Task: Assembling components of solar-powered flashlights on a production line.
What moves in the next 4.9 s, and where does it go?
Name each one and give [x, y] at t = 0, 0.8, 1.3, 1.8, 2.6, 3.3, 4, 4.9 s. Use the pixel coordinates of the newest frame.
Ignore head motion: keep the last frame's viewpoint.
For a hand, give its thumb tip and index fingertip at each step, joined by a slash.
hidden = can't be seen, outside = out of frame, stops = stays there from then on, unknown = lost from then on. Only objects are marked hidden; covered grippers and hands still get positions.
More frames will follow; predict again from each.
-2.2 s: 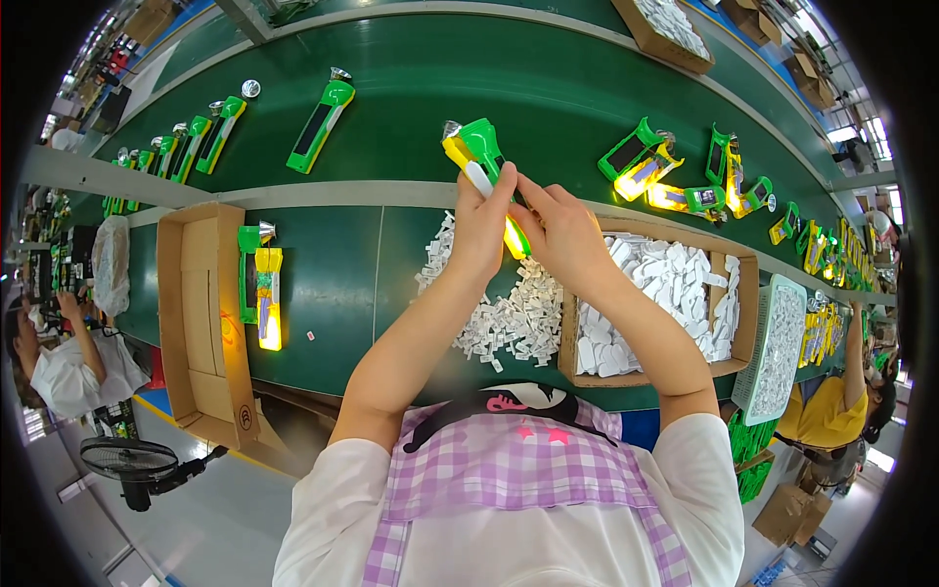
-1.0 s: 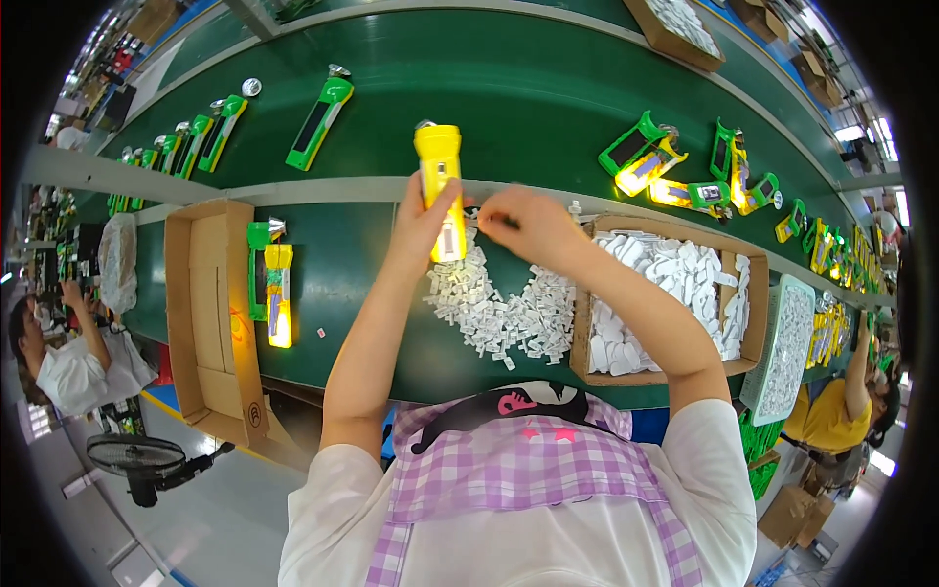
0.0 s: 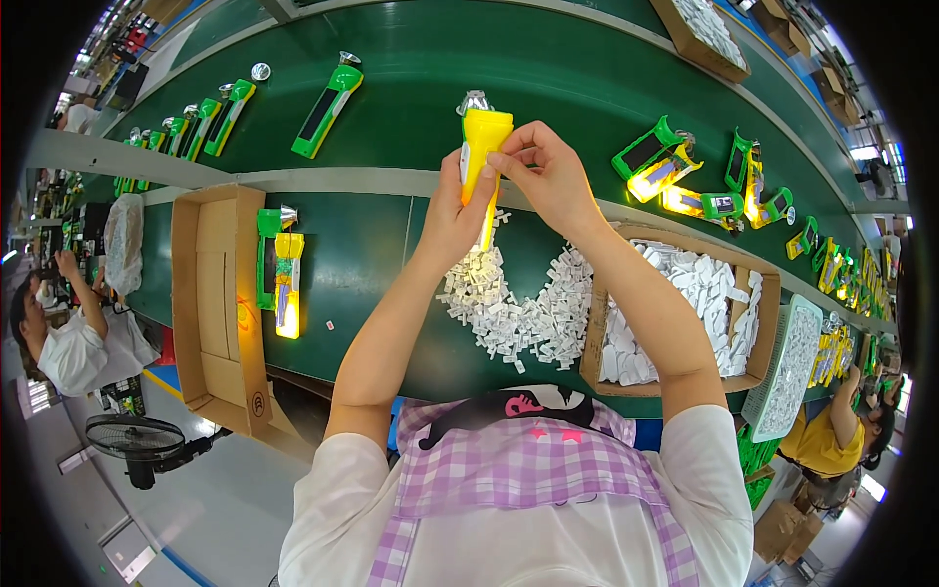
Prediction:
green and yellow solar flashlight: [481, 173] [413, 96] stops
green and yellow solar flashlight: [283, 273] [282, 272] [342, 262] [551, 244] [605, 220] [586, 219] [576, 204] [559, 198]
white oval plastic piece: hidden hidden hidden hidden [627, 234] [564, 191] hidden [535, 180]
left hand: [490, 168]/[477, 152] [267, 272]/[251, 256] [331, 261]/[315, 256] [538, 226]/[563, 213] [577, 181]/[599, 177] [532, 170]/[587, 169] [545, 165]/[566, 165] [550, 172]/[551, 162]
right hand: [493, 160]/[506, 151] [310, 300]/[330, 298] [357, 262]/[377, 273] [565, 250]/[565, 249] [631, 241]/[631, 228] [572, 207]/[581, 185] [583, 242]/[591, 180] [569, 231]/[573, 182]

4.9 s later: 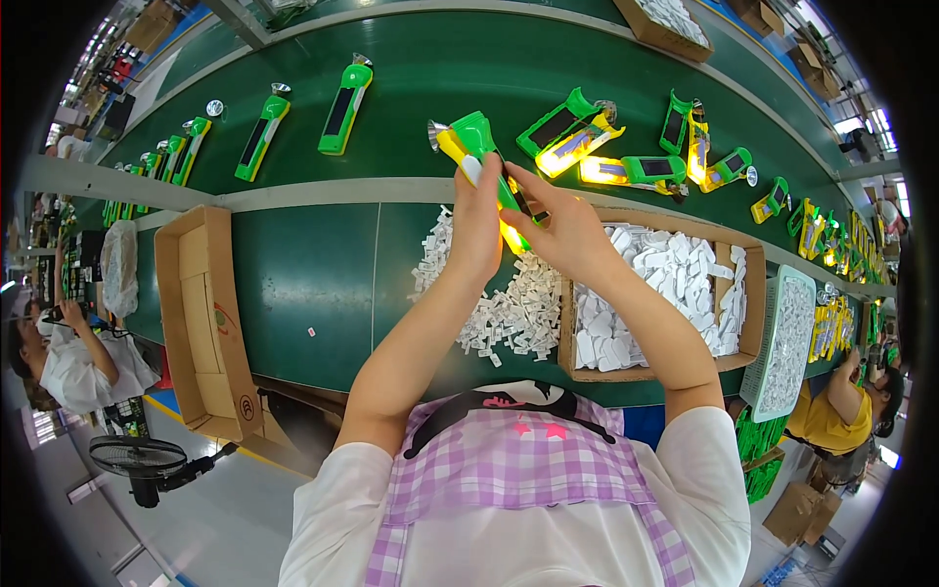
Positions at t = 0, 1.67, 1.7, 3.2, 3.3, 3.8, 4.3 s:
green and yellow solar flashlight: [489, 182] [482, 184] [482, 183] [362, 117] stops
green and yellow solar flashlight: [569, 135] [569, 135] [569, 135] [527, 184] [530, 184] [530, 190] [520, 188]
white oval plastic piece: hidden hidden hidden hidden hidden [539, 184] [508, 175]
left hand: [484, 159]/[487, 152] [491, 183]/[478, 163] [490, 181]/[478, 162] [512, 155]/[537, 167] [505, 149]/[540, 164] [492, 156]/[535, 153] [473, 161]/[527, 152]
right hand: [509, 216]/[511, 168] [498, 174]/[508, 164] [497, 173]/[508, 165] [603, 271]/[615, 270] [604, 264]/[616, 261] [544, 191]/[540, 176] [515, 193]/[522, 163]

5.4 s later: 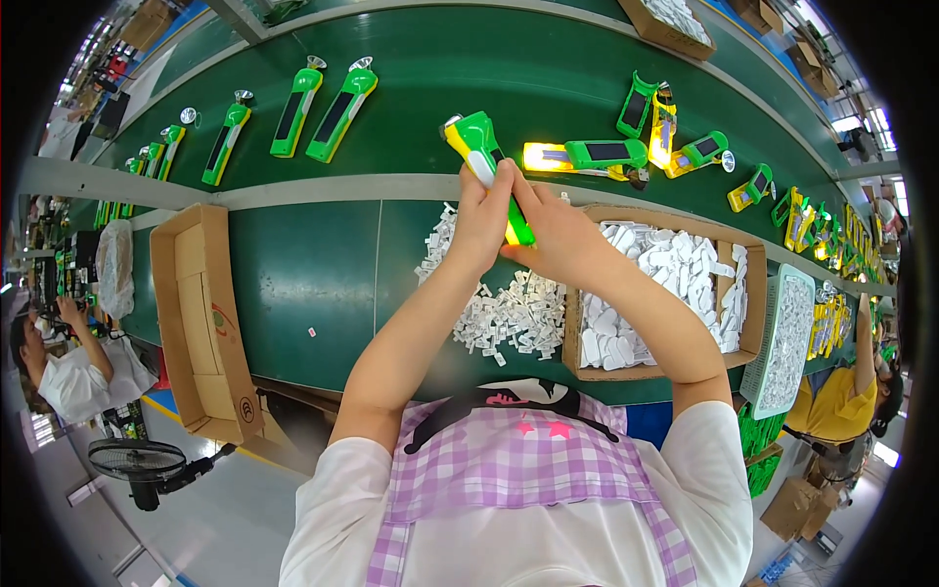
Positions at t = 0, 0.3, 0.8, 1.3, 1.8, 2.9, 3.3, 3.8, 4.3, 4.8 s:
green and yellow solar flashlight: [489, 176] [431, 168] [442, 177] [491, 186] [494, 186] [359, 119] stops
green and yellow solar flashlight: [588, 156] [588, 156] [588, 156] [588, 156] [588, 156] [560, 164] [522, 154] [495, 164] [506, 165] [505, 164]
white oval plastic piece: hidden hidden hidden hidden hidden hidden hidden [562, 198] [495, 161] [494, 155]
left hand: [503, 162]/[497, 155] [431, 144]/[438, 153] [455, 155]/[447, 158] [506, 185]/[487, 157] [500, 179]/[491, 159] [572, 173]/[541, 170] [518, 134]/[546, 153] [466, 147]/[510, 150] [457, 141]/[514, 137] [449, 144]/[516, 135]
right hand: [506, 241]/[510, 164] [486, 257]/[476, 232] [507, 252]/[504, 246] [515, 177]/[512, 164] [507, 168]/[522, 164] [634, 233]/[643, 233] [617, 254]/[630, 249] [566, 201]/[568, 187] [502, 177]/[504, 155] [500, 167]/[504, 148]

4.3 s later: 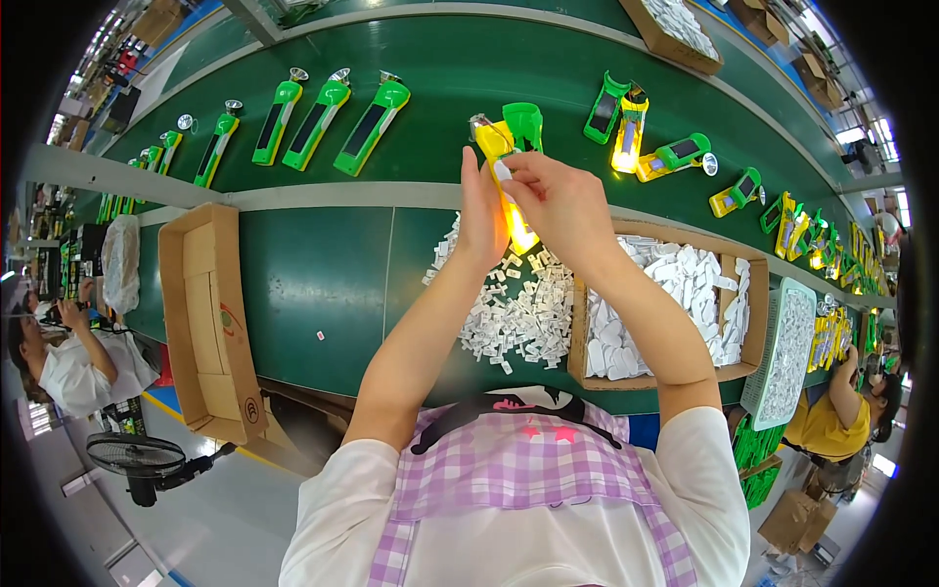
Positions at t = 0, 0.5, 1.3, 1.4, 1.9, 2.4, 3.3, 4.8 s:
green and yellow solar flashlight: [512, 176] [511, 175] [515, 176] [513, 177] [510, 182] [503, 183] [472, 165] [493, 184]
white oval plastic piece: [502, 172] [501, 165] [494, 174] [493, 175] [489, 181] [482, 173] [474, 147] hidden
left hand: [464, 151]/[520, 147] [456, 153]/[522, 146] [494, 152]/[504, 149] [492, 152]/[502, 150] [497, 163]/[509, 151] [512, 201]/[501, 159] [477, 152]/[481, 151] [498, 191]/[482, 174]
right hand: [508, 188]/[511, 166] [506, 177]/[510, 159] [543, 183]/[537, 147] [543, 183]/[534, 154] [534, 182]/[524, 162] [523, 194]/[515, 165] [496, 237]/[500, 174] [516, 177]/[520, 172]

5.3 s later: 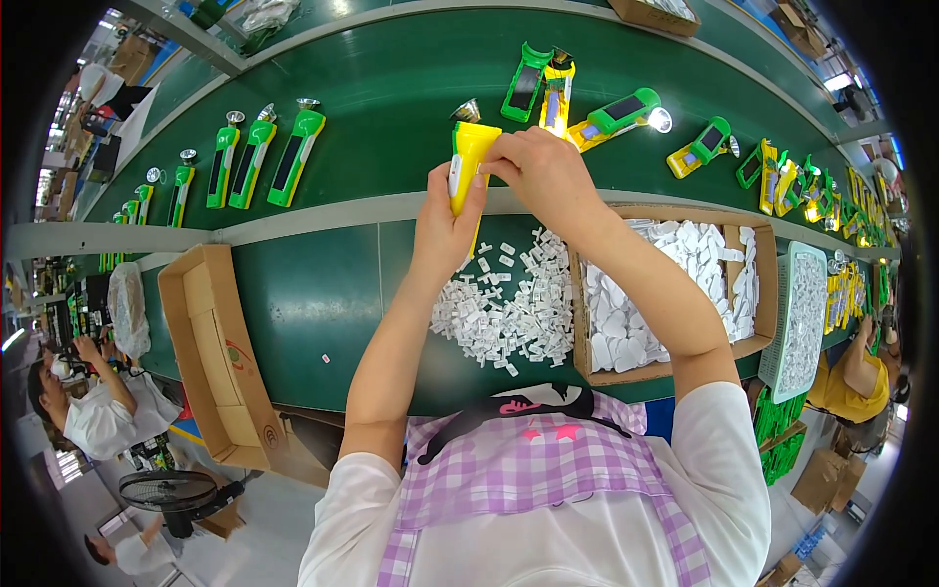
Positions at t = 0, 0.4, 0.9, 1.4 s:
green and yellow solar flashlight: [468, 179] [418, 144] [356, 121] [361, 127]
green and yellow solar flashlight: [540, 90] [540, 90] [525, 90] [541, 151]
left hand: [479, 180]/[460, 169] [425, 140]/[409, 137] [370, 136]/[349, 108] [491, 143]/[534, 137]
right hand: [491, 166]/[497, 160] [502, 114]/[528, 95] [517, 100]/[544, 82] [561, 185]/[568, 175]

